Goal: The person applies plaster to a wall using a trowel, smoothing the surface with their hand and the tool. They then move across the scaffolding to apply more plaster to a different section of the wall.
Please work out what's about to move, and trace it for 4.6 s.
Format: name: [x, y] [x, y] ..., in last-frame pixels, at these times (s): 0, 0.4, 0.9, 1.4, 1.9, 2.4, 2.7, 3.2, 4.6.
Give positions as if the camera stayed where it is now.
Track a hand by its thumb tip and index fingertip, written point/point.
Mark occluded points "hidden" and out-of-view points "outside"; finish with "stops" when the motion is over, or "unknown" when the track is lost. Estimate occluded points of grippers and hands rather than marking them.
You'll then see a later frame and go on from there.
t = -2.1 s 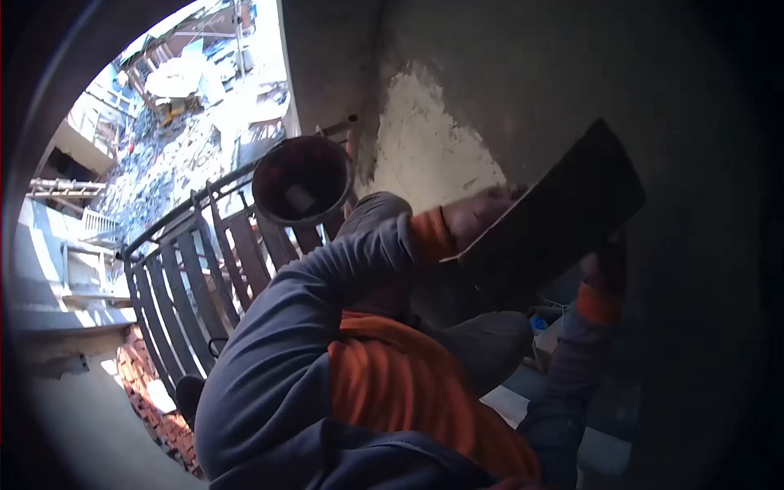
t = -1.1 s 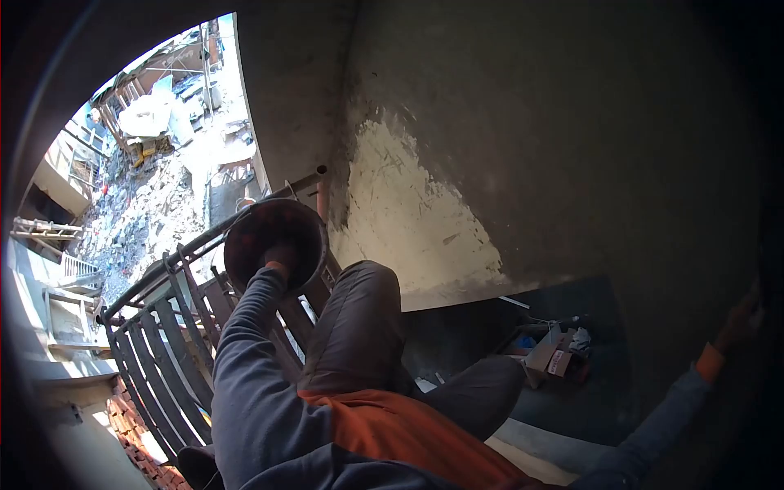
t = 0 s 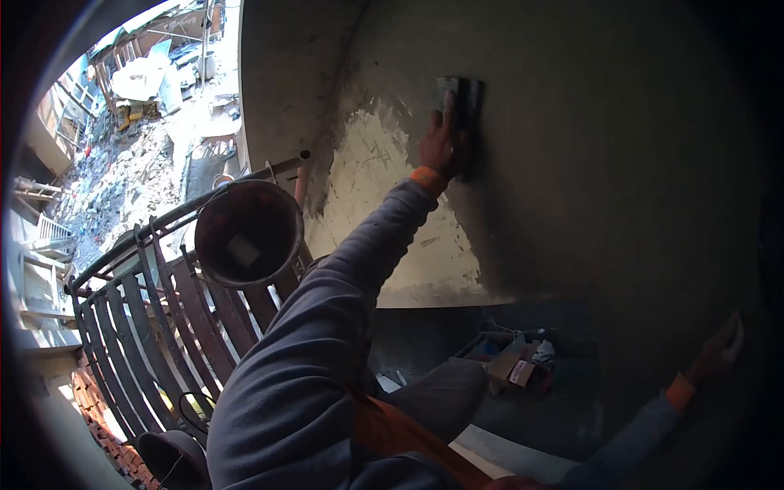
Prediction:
dark rectangular plastering trowel: [461, 122] [458, 94] [442, 137] [427, 115] [465, 209] [462, 138] [471, 151] [461, 80] [540, 183]
left hand: [459, 133]/[439, 96] [465, 94]/[442, 67] [443, 144]/[439, 114] [431, 118]/[421, 95] [457, 213]/[461, 181] [459, 139]/[452, 106] [468, 161]/[475, 128] [462, 80]/[467, 62] [533, 187]/[555, 162]
right hand: [733, 321]/[737, 313] [735, 325]/[738, 317] [735, 329]/[739, 319] [736, 330]/[741, 319] [741, 306]/[737, 315] [742, 315]/[737, 320] [744, 317]/[739, 321] [744, 319]/[739, 324] [745, 325]/[738, 328]

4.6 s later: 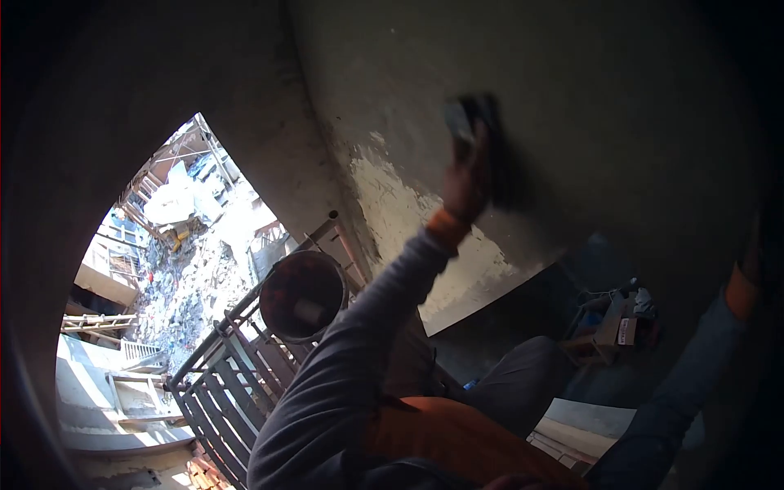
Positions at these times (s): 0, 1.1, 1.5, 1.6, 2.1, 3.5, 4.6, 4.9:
dark rectangular plastering trowel: [483, 149] [433, 34] [482, 2] outside outside [476, 162] [478, 183] [433, 163]
left hand: [481, 157]/[482, 123] [432, 30]/[421, 0] [491, 5]/outside outside outside [467, 171]/[461, 141] [475, 207]/[471, 169] [427, 172]/[415, 150]

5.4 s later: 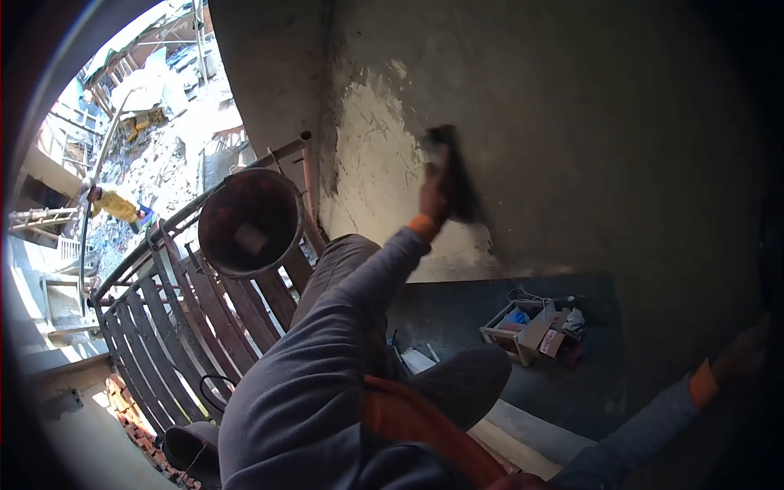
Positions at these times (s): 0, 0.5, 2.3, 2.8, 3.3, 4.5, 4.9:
dark rectangular plastering trowel: [453, 174] [459, 151] [446, 143] [468, 165] [493, 191] [649, 134] [494, 220]
left hand: [446, 177]/[445, 146] [455, 153]/[448, 123] [448, 147]/[444, 126] unknown

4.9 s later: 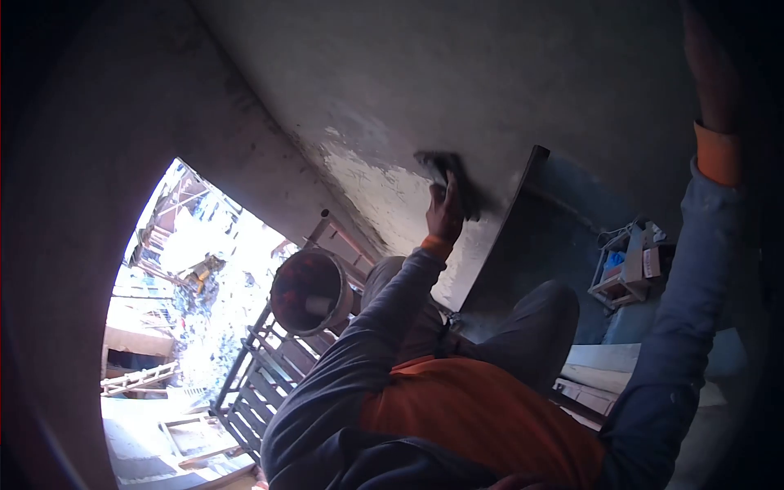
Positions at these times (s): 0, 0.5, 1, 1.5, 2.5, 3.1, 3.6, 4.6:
dark rectangular plastering trowel: [450, 184] [445, 221] [464, 197] [473, 204] [298, 280] hidden hidden [330, 102]
left hand: [453, 196]/[448, 168] [446, 234]/[431, 210] [462, 219]/[456, 193] [468, 222]/[462, 201] [295, 281]/[289, 278] [323, 289]/[322, 284] [306, 294]/[304, 293] [329, 95]/[306, 85]

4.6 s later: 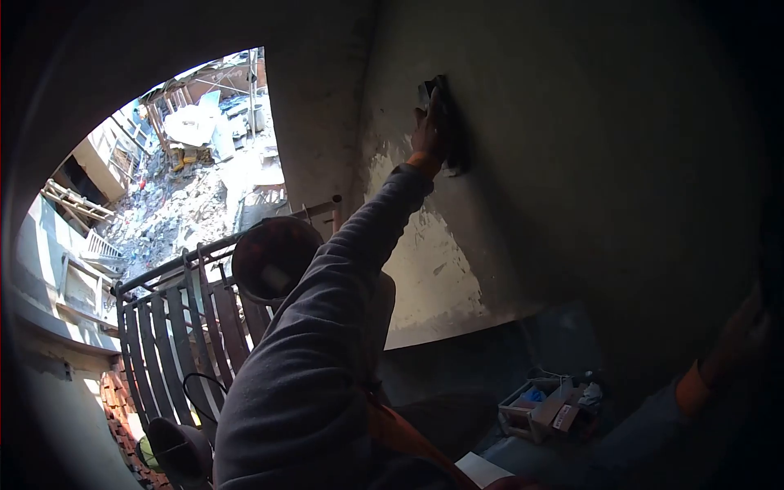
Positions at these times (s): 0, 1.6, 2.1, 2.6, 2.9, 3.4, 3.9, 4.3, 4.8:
dark rectangular plastering trowel: [441, 122] [424, 65] [433, 89] [431, 102] [429, 110] [412, 119] [412, 106] [427, 90] [458, 64]
left hand: [445, 116]/[434, 90] [423, 57]/[421, 45] [433, 94]/[417, 59] unknown

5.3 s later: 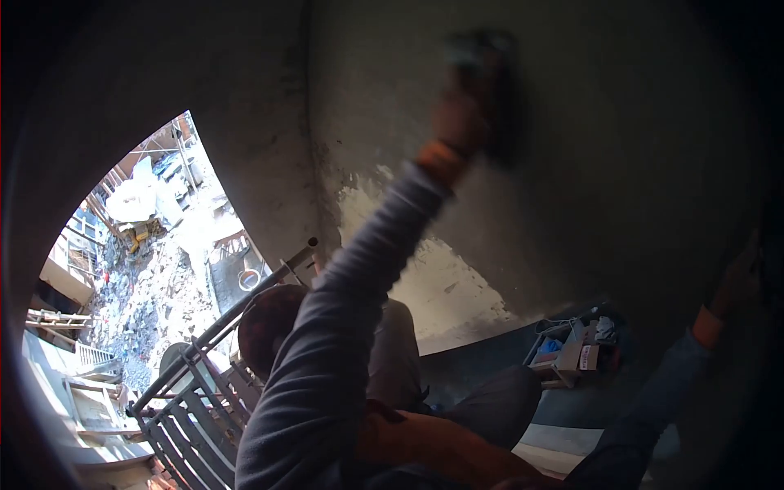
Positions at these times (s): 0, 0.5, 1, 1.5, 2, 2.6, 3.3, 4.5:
dark rectangular plastering trowel: [488, 93] [291, 292] [287, 309] [283, 323] [280, 336] [409, 193] [409, 163] [477, 282]
left hand: [475, 99]/[479, 60] [292, 274]/[295, 255] [298, 325]/[299, 313] [302, 337]/[303, 330] [278, 316]/[285, 318] [408, 192]/[391, 167] [404, 167]/[391, 136] [483, 296]/[477, 258]
right hand: [754, 243]/[758, 231] [761, 230]/[762, 238] [755, 232]/[752, 244] [756, 232]/[753, 242] [753, 232]/[755, 230] [749, 225]/[754, 228] [751, 228]/[752, 228] [749, 217]/[755, 216]

